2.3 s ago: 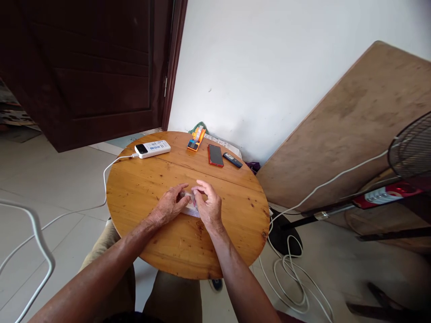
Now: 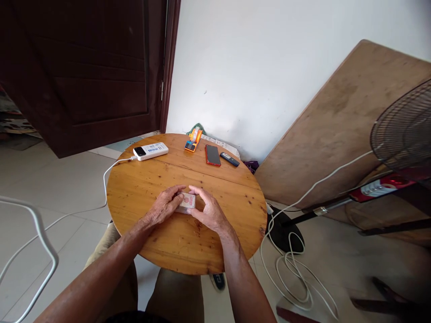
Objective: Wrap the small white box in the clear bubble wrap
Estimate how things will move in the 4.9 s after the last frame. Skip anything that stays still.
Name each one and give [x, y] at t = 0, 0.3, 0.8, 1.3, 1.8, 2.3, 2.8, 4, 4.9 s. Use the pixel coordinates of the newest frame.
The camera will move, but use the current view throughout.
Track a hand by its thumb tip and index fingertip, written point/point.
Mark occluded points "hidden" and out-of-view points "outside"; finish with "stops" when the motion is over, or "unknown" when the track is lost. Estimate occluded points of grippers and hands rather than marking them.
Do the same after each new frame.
left hand: [183, 194]/[187, 187] [185, 195]/[188, 189] [184, 196]/[186, 191] [185, 196]/[189, 195] [184, 196]/[188, 195] [183, 196]/[186, 194] [183, 197]/[186, 194] [186, 199]/[183, 184] [187, 208]/[186, 179]
right hand: [191, 209]/[188, 186] [189, 210]/[187, 186] [192, 198]/[188, 197] [189, 200]/[186, 202] [203, 195]/[198, 194] [194, 204]/[190, 197] [190, 213]/[188, 187] [192, 197]/[190, 190] [198, 182]/[194, 184]

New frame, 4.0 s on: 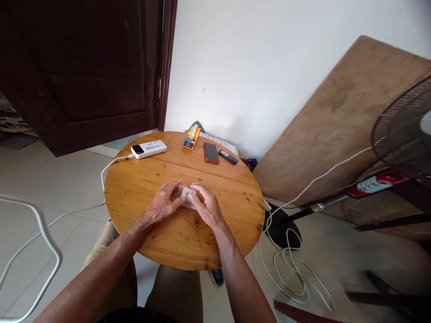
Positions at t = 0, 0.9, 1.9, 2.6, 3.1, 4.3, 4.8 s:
left hand: [184, 196]/[181, 182] [186, 205]/[184, 176] [187, 201]/[188, 185] [176, 188]/[175, 179] [176, 194]/[178, 190] [173, 197]/[177, 180] [166, 182]/[170, 175]
right hand: [190, 194]/[188, 187] [196, 180]/[192, 181] [201, 170]/[200, 172] [204, 183]/[203, 188] [204, 181]/[209, 192] [199, 186]/[196, 183] [199, 194]/[195, 207]

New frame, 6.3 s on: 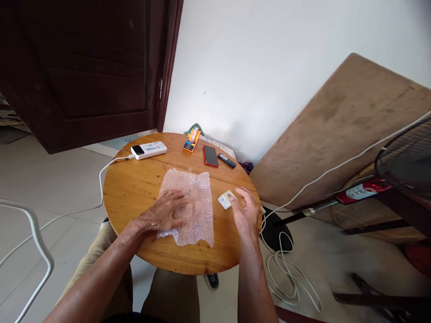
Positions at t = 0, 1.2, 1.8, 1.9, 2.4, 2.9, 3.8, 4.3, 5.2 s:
small white box with red logo: [227, 199] [227, 199] [227, 199] [227, 199] [227, 199] [227, 199] [195, 196] [190, 200] [188, 200]
left hand: [182, 222]/[189, 203] [181, 218]/[188, 206] [171, 207]/[181, 199] [170, 206]/[181, 199] [172, 204]/[180, 199] [177, 209]/[183, 202] [174, 208]/[183, 186] [172, 206]/[183, 188] [172, 206]/[184, 191]
right hand: [232, 197]/[232, 189] [194, 169]/[194, 164] [191, 194]/[186, 187] [190, 193]/[185, 186] [190, 194]/[187, 188] [208, 186]/[206, 179] [190, 200]/[188, 183] [194, 208]/[190, 189] [200, 192]/[198, 183]

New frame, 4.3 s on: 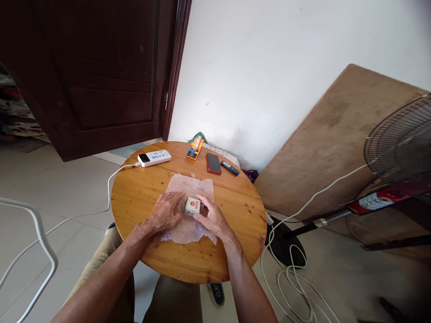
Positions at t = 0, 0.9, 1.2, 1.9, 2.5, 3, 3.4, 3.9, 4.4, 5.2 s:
clear bubble wrap sheet: [189, 210] [188, 208] [189, 209] [190, 207] [188, 211] [188, 211] [191, 198] [189, 198] [189, 201] [187, 200]
left hand: [175, 213]/[186, 195] [176, 213]/[187, 198] [175, 212]/[186, 196] [178, 231]/[184, 215] [176, 243]/[187, 231] [176, 229]/[181, 233] [183, 202]/[184, 204] [190, 201]/[186, 203] [189, 205]/[184, 207] [187, 205]/[187, 203]
right hand: [197, 215]/[194, 196] [203, 199]/[201, 190] [204, 198]/[204, 189] [204, 197]/[201, 189] [193, 215]/[191, 198] [197, 205]/[194, 195] [202, 206]/[201, 194] [202, 203]/[202, 207] [200, 206]/[201, 210] [202, 204]/[203, 202]

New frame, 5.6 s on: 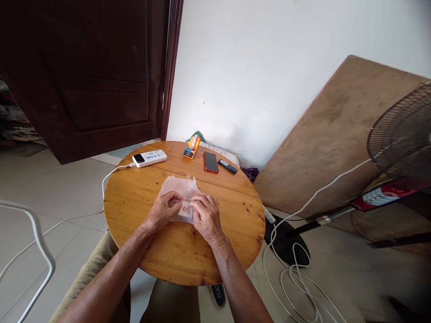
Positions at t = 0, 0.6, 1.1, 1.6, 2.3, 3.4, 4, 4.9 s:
clear bubble wrap sheet: [181, 198] [179, 198] [178, 198] [179, 197] [191, 192] [193, 199] [188, 198] [188, 198]
left hand: [180, 204]/[182, 201] [165, 202]/[166, 198] [161, 205]/[152, 199] [162, 202]/[158, 207] [180, 209]/[185, 215] [186, 211]/[191, 210] [186, 212]/[193, 208] [186, 207]/[186, 204]
right hand: [196, 207]/[188, 208] [182, 214]/[182, 208] [182, 213]/[181, 208] [183, 212]/[178, 207] [189, 217]/[184, 199] [203, 207]/[207, 193] [196, 205]/[197, 195] [196, 214]/[193, 190]

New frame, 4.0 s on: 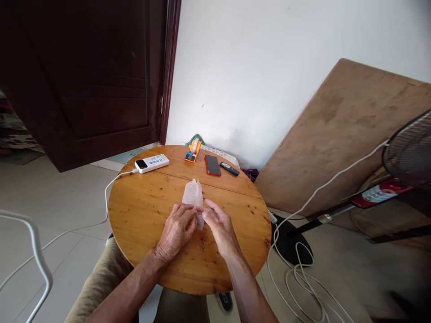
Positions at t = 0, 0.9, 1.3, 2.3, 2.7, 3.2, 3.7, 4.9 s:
clear bubble wrap sheet: [193, 203] [193, 203] [193, 203] [193, 204] [193, 201] [193, 208] [193, 222] [192, 213]
left hand: [192, 218]/[198, 214] [191, 212]/[191, 209] [190, 213]/[193, 208] [192, 214]/[202, 208] [192, 215]/[202, 208] [189, 212]/[187, 200] [178, 229]/[191, 208] [186, 206]/[184, 205]
right hand: [202, 210]/[202, 199] [202, 219]/[197, 195] [206, 200]/[193, 195] [202, 190]/[203, 188] [193, 188]/[195, 189] [198, 201]/[197, 201] [197, 231]/[190, 224] [192, 215]/[196, 196]

